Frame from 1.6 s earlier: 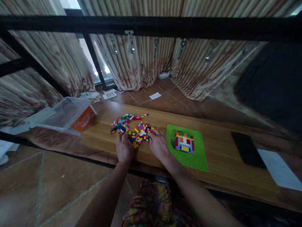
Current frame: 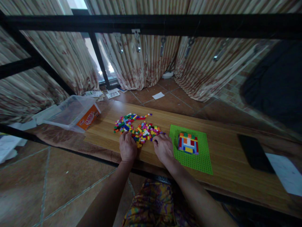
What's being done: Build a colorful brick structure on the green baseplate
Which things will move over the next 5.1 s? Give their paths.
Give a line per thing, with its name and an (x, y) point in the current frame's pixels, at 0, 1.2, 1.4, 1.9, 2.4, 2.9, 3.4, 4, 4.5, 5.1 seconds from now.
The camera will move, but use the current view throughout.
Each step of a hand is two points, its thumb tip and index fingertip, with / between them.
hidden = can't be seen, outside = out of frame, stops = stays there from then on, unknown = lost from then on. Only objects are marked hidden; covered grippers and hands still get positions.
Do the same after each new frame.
left hand: (131, 137)/(132, 133) (131, 136)/(133, 133) (131, 137)/(133, 133) (131, 137)/(133, 134) (129, 138)/(131, 133) (139, 150)/(126, 138) (137, 151)/(129, 141) (140, 149)/(137, 140) (132, 144)/(132, 137) (137, 144)/(137, 141)
right hand: (155, 141)/(152, 142) (157, 142)/(153, 141) (158, 141)/(154, 141) (158, 142)/(155, 138) (152, 144)/(149, 142) (147, 131)/(143, 129) (140, 128)/(136, 130) (159, 148)/(156, 144) (152, 155)/(149, 152) (144, 155)/(140, 152)

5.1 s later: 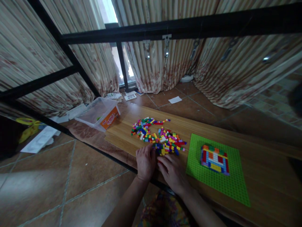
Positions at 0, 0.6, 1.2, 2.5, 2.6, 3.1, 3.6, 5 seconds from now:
small green brick: hidden hidden hidden hidden hidden (170, 163) (178, 153) hidden
left hand: (153, 149)/(154, 146) (136, 129)/(138, 125) (138, 131)/(140, 129) (136, 132)/(140, 130) (138, 132)/(140, 129) (170, 171)/(171, 167) (160, 160)/(158, 157) (142, 143)/(144, 145)
right hand: (160, 162)/(156, 159) (167, 158)/(162, 154) (167, 157)/(162, 154) (169, 157)/(164, 153) (169, 156)/(165, 152) (167, 165)/(165, 158) (174, 154)/(173, 151) (147, 128)/(144, 125)

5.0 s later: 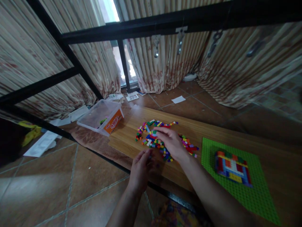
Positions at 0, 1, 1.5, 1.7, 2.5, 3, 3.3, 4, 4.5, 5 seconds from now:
light blue brick: (154, 134) hidden hidden (188, 167) hidden hidden hidden hidden (183, 157) (190, 163)
small green brick: (154, 132) hidden hidden hidden hidden hidden hidden (187, 160) (186, 158) (194, 163)
small magenta brick: hidden hidden hidden (187, 161) (186, 156) (187, 158) (187, 157) (189, 149) hidden hidden
left hand: (151, 151)/(152, 152) (188, 163)/(188, 168) (187, 163)/(186, 169) (183, 158)/(182, 168) (190, 159)/(187, 166) (191, 161)/(187, 170) (190, 161)/(187, 169) (185, 159)/(183, 164) (184, 160)/(182, 157) (190, 170)/(190, 164)
right hand: (156, 132)/(152, 129) (189, 159)/(184, 166) (191, 161)/(186, 170) (191, 158)/(187, 167) (192, 154)/(185, 160) (191, 155)/(186, 163) (192, 155)/(187, 164) (192, 147)/(187, 153) (187, 151)/(182, 154) (193, 168)/(191, 163)

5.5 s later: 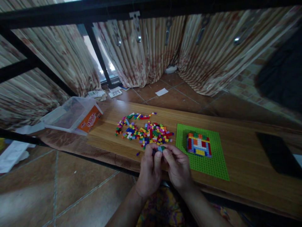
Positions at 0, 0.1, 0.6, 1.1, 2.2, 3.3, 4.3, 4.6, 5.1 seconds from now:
light blue brick: (159, 149) (160, 149) (161, 152) hidden hidden (213, 144) (208, 136) (208, 135) (205, 136)
left hand: (159, 154)/(160, 150) (159, 153)/(160, 150) (161, 153)/(162, 152) (162, 149)/(165, 155) (152, 146)/(157, 144) (186, 152)/(183, 151) (184, 138)/(178, 137) (182, 139)/(178, 138) (184, 139)/(181, 137)
right hand: (164, 150)/(160, 147) (164, 150)/(161, 146) (164, 148)/(159, 150) (165, 151)/(161, 152) (164, 144)/(158, 141) (215, 147)/(212, 144) (209, 138)/(205, 136) (210, 138)/(204, 138) (206, 138)/(205, 142)

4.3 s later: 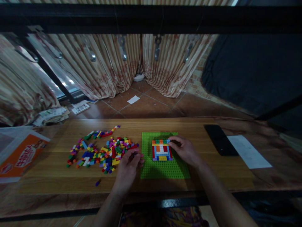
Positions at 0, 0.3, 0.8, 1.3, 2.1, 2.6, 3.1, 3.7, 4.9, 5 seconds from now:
light blue brick: hidden hidden hidden (140, 150) (148, 146) (151, 145) (154, 145) (153, 145) hidden hidden
light blue brick: (168, 141) (168, 140) (165, 142) (162, 143) (165, 144) stops
left hand: (142, 153)/(140, 151) (142, 153)/(141, 152) (145, 152)/(143, 150) (143, 151)/(144, 146) (147, 149)/(151, 144) (147, 149)/(153, 143) (150, 145)/(153, 145) (151, 145)/(153, 146) (104, 214)/(108, 205) (101, 207)/(106, 197)
right hand: (169, 143)/(167, 141) (170, 142)/(166, 143) (167, 143)/(167, 148) (163, 144)/(165, 149) (174, 148)/(171, 146) (174, 148)/(171, 147) (174, 148)/(171, 147) (173, 149)/(169, 149) (148, 152)/(151, 141) (149, 150)/(152, 139)

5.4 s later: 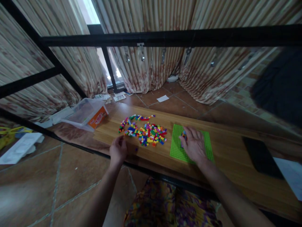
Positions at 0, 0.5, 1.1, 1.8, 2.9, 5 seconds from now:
small orange brick: hidden hidden (182, 149) (194, 137) (191, 134) (192, 135)
left hand: (124, 141)/(124, 136) (117, 134)/(117, 130) (119, 132)/(118, 129) stops
right hand: (180, 137)/(182, 128) (152, 146)/(151, 147) (182, 150)/(181, 145) (196, 137)/(194, 136) (194, 137)/(190, 137) unknown

